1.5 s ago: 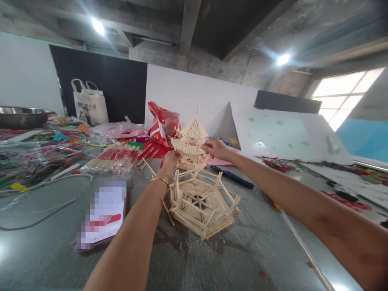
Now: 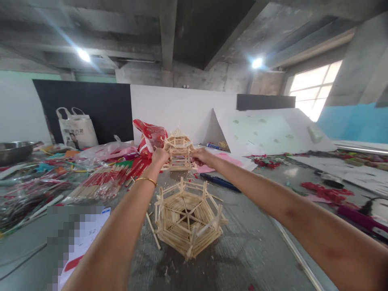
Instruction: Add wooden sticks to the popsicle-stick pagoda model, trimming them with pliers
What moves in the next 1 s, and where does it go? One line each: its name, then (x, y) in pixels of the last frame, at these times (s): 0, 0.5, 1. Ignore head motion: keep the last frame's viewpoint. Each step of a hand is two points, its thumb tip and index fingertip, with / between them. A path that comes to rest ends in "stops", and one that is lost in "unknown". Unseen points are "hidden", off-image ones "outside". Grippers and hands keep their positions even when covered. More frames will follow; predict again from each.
left hand: (171, 154)/(168, 154) (172, 155)/(169, 153) (164, 158)/(161, 158)

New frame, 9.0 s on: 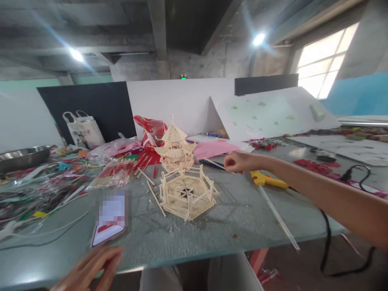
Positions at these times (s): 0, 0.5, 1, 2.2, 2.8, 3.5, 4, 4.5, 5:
thin wooden stick: (217, 164) (245, 203) (238, 169) (245, 180) (254, 179) (253, 183) (231, 184) (226, 185) (226, 187)
right hand: (229, 172)/(230, 172) (242, 207)/(240, 210) (257, 183)/(247, 181) (255, 194)/(257, 198) (256, 188)/(258, 192) (247, 189)/(249, 192) (228, 189)/(229, 191) (223, 189)/(224, 192) (223, 192)/(223, 193)

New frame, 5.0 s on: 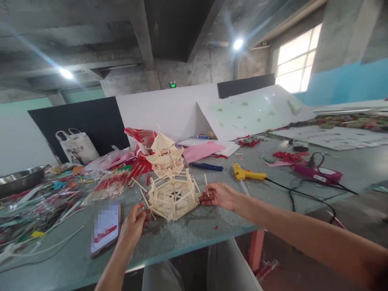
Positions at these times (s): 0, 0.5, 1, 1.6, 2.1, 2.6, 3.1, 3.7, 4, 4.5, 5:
thin wooden stick: (207, 185) (207, 186) (207, 186) (206, 186) (205, 185) (205, 185) (208, 179) (203, 174) (205, 174) (204, 174) (208, 174)
left hand: (145, 211)/(145, 206) (147, 210)/(146, 204) (148, 210)/(147, 205) (148, 210)/(148, 205) (149, 212)/(149, 206) (149, 210)/(149, 204) (154, 210)/(154, 205) (151, 204)/(150, 198) (148, 198)/(149, 191) (150, 200)/(152, 192) (150, 201)/(148, 196)
right hand: (206, 190)/(205, 190) (206, 191)/(207, 191) (206, 190)/(207, 191) (206, 190)/(205, 190) (205, 189)/(204, 189) (205, 190)/(205, 190) (206, 182)/(206, 183) (201, 178)/(200, 177) (204, 178)/(202, 178) (204, 178)/(201, 179) (207, 176)/(206, 177)

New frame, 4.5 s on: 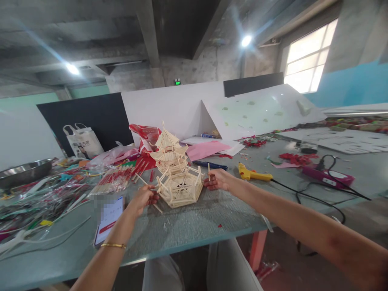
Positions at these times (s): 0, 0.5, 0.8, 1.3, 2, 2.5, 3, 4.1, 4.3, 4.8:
thin wooden stick: (209, 172) (213, 172) (209, 162) (190, 174) (190, 174) (190, 175) (191, 171) (191, 174) stops
left hand: (155, 196)/(156, 188) (154, 196)/(152, 192) (146, 195)/(145, 191) (166, 183)/(167, 182) (180, 184)/(180, 185) (182, 188)/(184, 190) stops
right hand: (208, 177)/(206, 177) (212, 175)/(211, 175) (216, 172)/(217, 174) (200, 184)/(203, 188) (197, 185)/(199, 188) (197, 183)/(197, 185) (201, 176)/(201, 177) (198, 183)/(199, 182) stops

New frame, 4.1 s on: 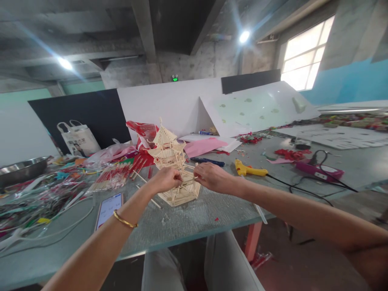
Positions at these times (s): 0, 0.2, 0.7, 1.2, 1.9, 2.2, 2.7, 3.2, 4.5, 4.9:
thin wooden stick: (189, 171) (189, 171) (189, 170) (191, 168) (193, 167) (181, 166) (181, 170) (197, 170) (193, 171) (192, 170)
left hand: (179, 184)/(181, 186) (179, 184)/(180, 186) (181, 183)/(180, 185) (192, 179)/(190, 182) (189, 174)/(188, 177) (176, 167)/(174, 171) (178, 174)/(176, 177) (195, 174)/(193, 176) (189, 182)/(189, 183) (189, 182)/(189, 183)
right hand: (195, 179)/(196, 178) (195, 179)/(197, 180) (196, 179)/(197, 180) (196, 178)/(198, 179) (200, 166)/(201, 167) (213, 158)/(217, 159) (204, 167)/(206, 165) (208, 155)/(209, 159) (198, 178)/(200, 178) (198, 178)/(198, 178)

